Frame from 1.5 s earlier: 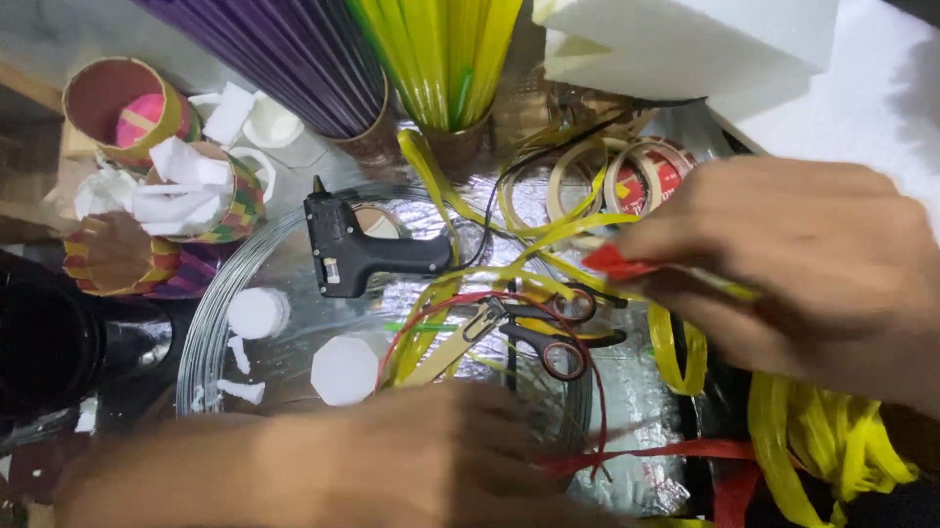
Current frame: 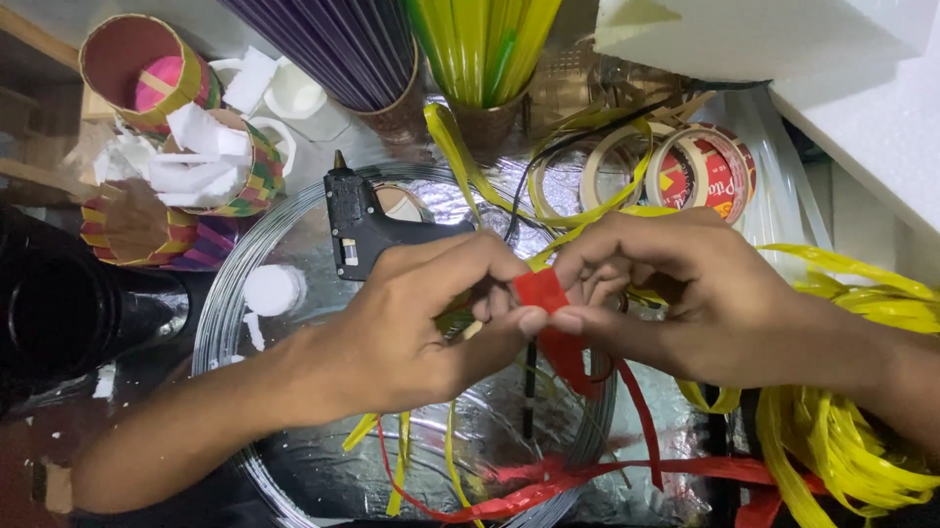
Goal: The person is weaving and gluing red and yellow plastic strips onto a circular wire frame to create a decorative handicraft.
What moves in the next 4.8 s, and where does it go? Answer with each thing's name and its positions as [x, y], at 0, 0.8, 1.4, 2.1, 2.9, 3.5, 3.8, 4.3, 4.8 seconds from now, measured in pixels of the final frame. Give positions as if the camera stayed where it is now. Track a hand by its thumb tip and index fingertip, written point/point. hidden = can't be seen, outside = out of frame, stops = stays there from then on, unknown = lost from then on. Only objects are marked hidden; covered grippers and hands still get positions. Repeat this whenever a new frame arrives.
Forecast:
red plastic strip: [551, 315] [539, 316] [474, 291] [517, 324] [531, 349] [525, 327] [525, 332] [531, 347] [495, 287]
left hand: [538, 319]/[526, 313] [531, 296]/[524, 283] [467, 252]/[448, 237] [526, 311]/[512, 301] [537, 315]/[526, 314] [534, 313]/[528, 293] [529, 322]/[525, 304] [531, 316]/[528, 320] [447, 246]/[452, 258]
right hand: [565, 331]/[550, 298] [556, 341]/[592, 313] [592, 269]/[545, 272] [586, 286]/[559, 279] [552, 301]/[540, 273] [556, 299]/[542, 282] [552, 313]/[537, 295] [553, 326]/[548, 310] [575, 320]/[573, 308]

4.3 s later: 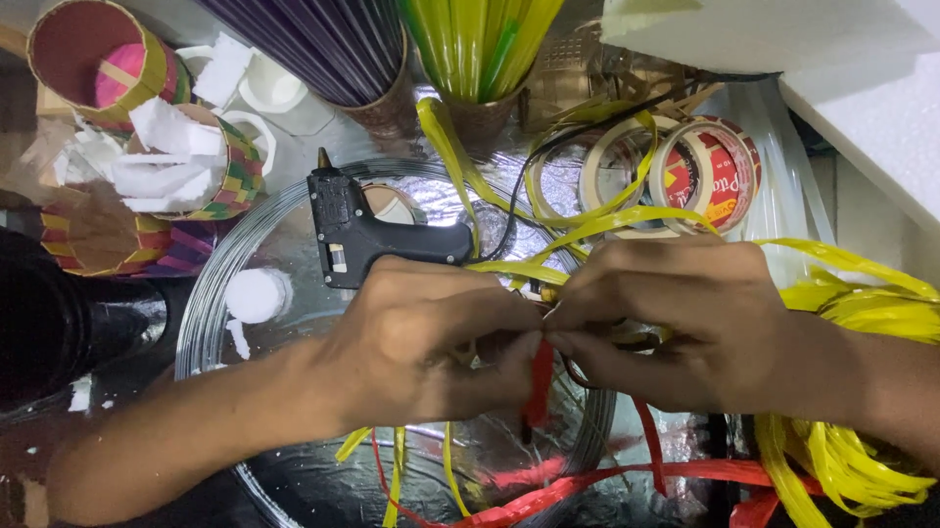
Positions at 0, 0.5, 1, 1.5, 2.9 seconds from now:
red plastic strip: [539, 374] [500, 311] [279, 272] [195, 291] [195, 291]
long red plastic strip: [602, 475] [602, 475] [602, 475] [602, 475] [508, 493]
left hand: [533, 328]/[531, 334] [445, 261]/[450, 269] [137, 312]/[141, 319] [197, 262]/[171, 215] [458, 339]/[437, 347]
right hand: [557, 340]/[553, 324] [582, 335]/[579, 321] [822, 178]/[821, 171] [715, 239]/[727, 242] [549, 395]/[559, 392]

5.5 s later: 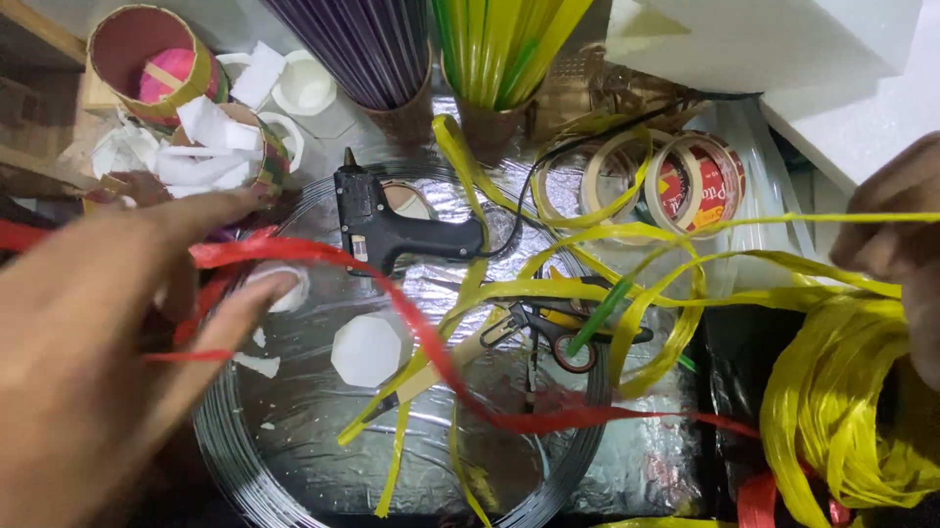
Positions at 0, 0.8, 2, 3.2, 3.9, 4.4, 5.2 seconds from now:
short green straw: [599, 315] [599, 315] [599, 315] [469, 197] [570, 331] [560, 307] [643, 233]
yellow-wrapped wire stem: [837, 217] [827, 367] [475, 237] [439, 363] hidden hidden [545, 339]
long red plastic strip: [382, 286] [347, 447] [398, 477] [353, 507] [384, 427] stops
thin red plastic strip: [188, 356] [362, 459] hidden [426, 300] [518, 360] [700, 262] [599, 298]
left hand: [286, 283]/[252, 200] [458, 440]/[426, 342] [408, 368]/[399, 358] [511, 264]/[552, 229] [560, 380]/[538, 373] [548, 338]/[525, 349] [579, 286]/[590, 284]
right hand: [903, 220]/[849, 253] [688, 359]/[611, 371] [667, 469]/[633, 440] [582, 337]/[604, 352] [562, 388]/[575, 307] [834, 184]/[801, 190] [617, 315]/[613, 295]

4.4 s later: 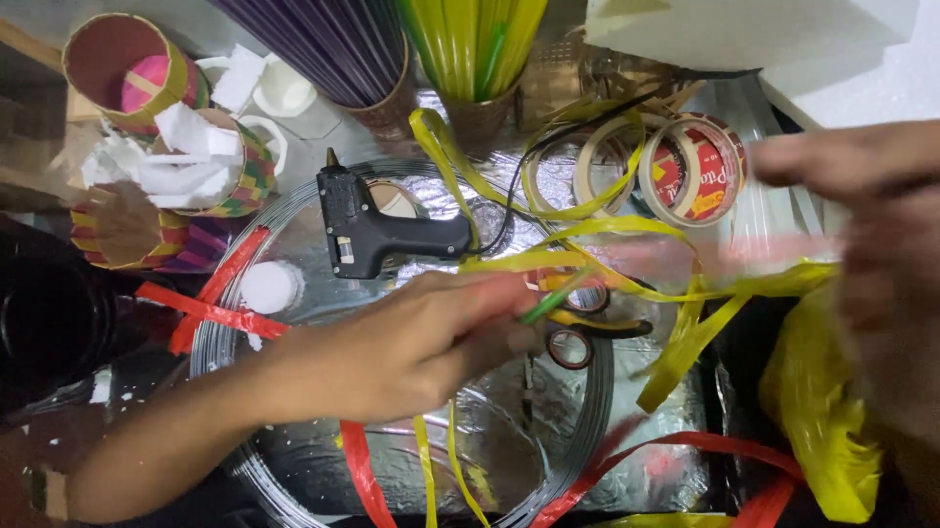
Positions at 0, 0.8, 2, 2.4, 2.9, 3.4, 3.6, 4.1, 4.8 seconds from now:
short green straw: [549, 304] [634, 226] [628, 253] [632, 275] [660, 269] [664, 279] [661, 280] [662, 271] [665, 332]
yellow-wrapped wire stem: hidden [528, 338] [562, 307] [558, 309] [553, 312] [557, 307] [559, 305] [564, 300] [421, 454]
thin red plastic strip: [690, 252] [581, 292] hidden [562, 302] [584, 295] [582, 304] [581, 302] [578, 296] [599, 303]
left hand: [532, 336]/[511, 348] [560, 282]/[573, 280] [556, 298]/[554, 300] [555, 301]/[540, 310] [572, 338]/[567, 291] [560, 326]/[568, 295] [546, 342]/[565, 305] [555, 324]/[571, 283] [564, 336]/[578, 335]
right hand: [833, 164]/[798, 172] [601, 311]/[597, 290] [578, 320]/[599, 287] [574, 321]/[564, 279] [590, 309]/[586, 282] [587, 317]/[585, 293] [587, 319]/[583, 291] [586, 309]/[587, 289] [601, 289]/[606, 274]

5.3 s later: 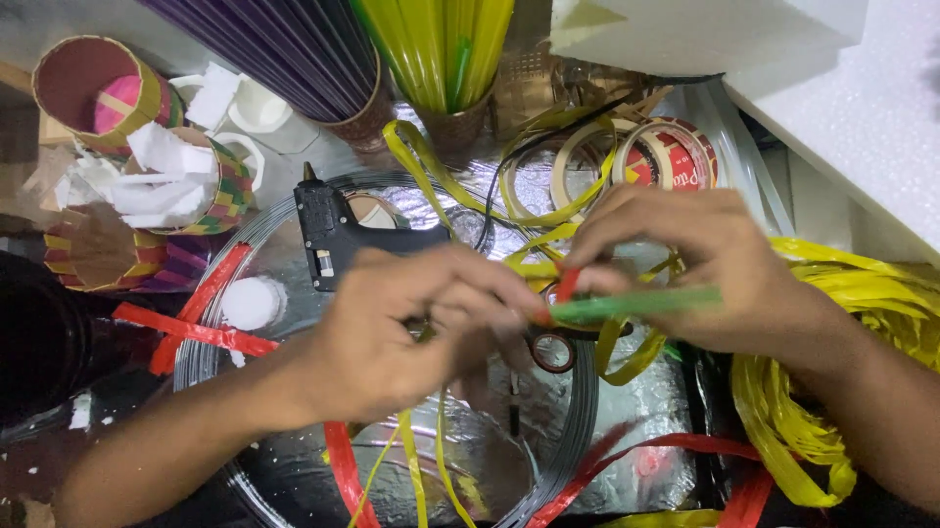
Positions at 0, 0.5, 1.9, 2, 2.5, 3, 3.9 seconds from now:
black hot glue gun: [345, 238] [345, 238] [345, 238] [345, 238] [303, 274] [396, 269] [469, 345]
short green straw: [636, 305] [569, 202] [537, 263] [540, 256] [384, 381] [69, 180] [295, 236]
yellow-wrapped wire stem: [382, 462] [481, 247] [313, 339] [318, 340] [124, 388] [176, 347] [259, 280]
thin red plastic strip: [564, 287] [583, 286] [487, 363] stops
left hand: [498, 314]/[536, 300] [472, 262]/[492, 219] [173, 385]/[219, 366] [116, 373]/[165, 375] [216, 345]/[183, 428] [129, 387]/outside [326, 341]/[232, 315]
right hand: [583, 293]/[571, 268] [557, 334]/[542, 335] [385, 260]/[385, 230] [382, 237]/[399, 232] [412, 268]/[362, 237] [480, 269]/[464, 208] [536, 334]/[488, 308]

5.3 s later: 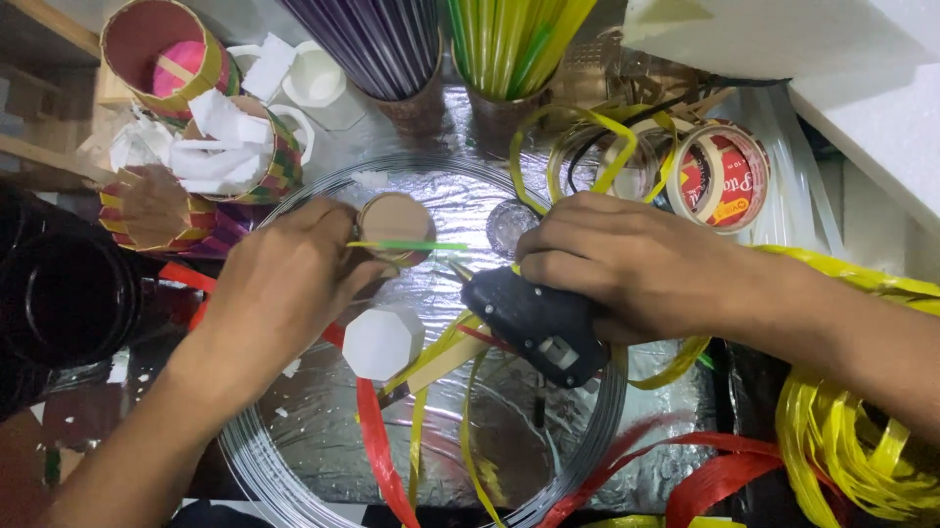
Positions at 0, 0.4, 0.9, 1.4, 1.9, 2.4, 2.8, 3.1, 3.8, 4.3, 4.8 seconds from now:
black hot glue gun: [532, 323] [576, 275] [654, 253] [639, 260] [637, 310] [649, 278] [645, 280] [646, 280] [653, 275] [657, 271] [646, 277]
short green straw: [423, 245] [353, 198] [541, 224] [533, 229] [575, 171] [569, 175] [570, 175] [570, 176] [571, 174] [574, 173] [581, 179]
yellow-wrapped wire stem: [361, 243] [277, 220] [501, 236] [506, 239] [490, 217] [496, 223] [499, 225] [500, 225] [500, 221] stops
small striped cardboard cup: [395, 227] [388, 205] stops
left hand: [380, 272]/[339, 245] [279, 233]/[259, 268] [484, 262]/[474, 254] [484, 251]/[517, 234] [479, 236]/[480, 226] [482, 250]/[486, 229] [484, 251]/[486, 239] [485, 251]/[486, 233] [488, 249]/[487, 232] [484, 248]/[481, 232] [473, 236]/[477, 235]
right hand: [577, 306]/[529, 269] [578, 282]/[564, 238] [631, 272]/[622, 199] [596, 265]/[600, 220] [624, 270]/[607, 252] [628, 282]/[616, 257] [628, 274]/[615, 256] [627, 250]/[626, 263] [642, 241]/[633, 267] [629, 241]/[637, 264] [633, 295]/[620, 262]

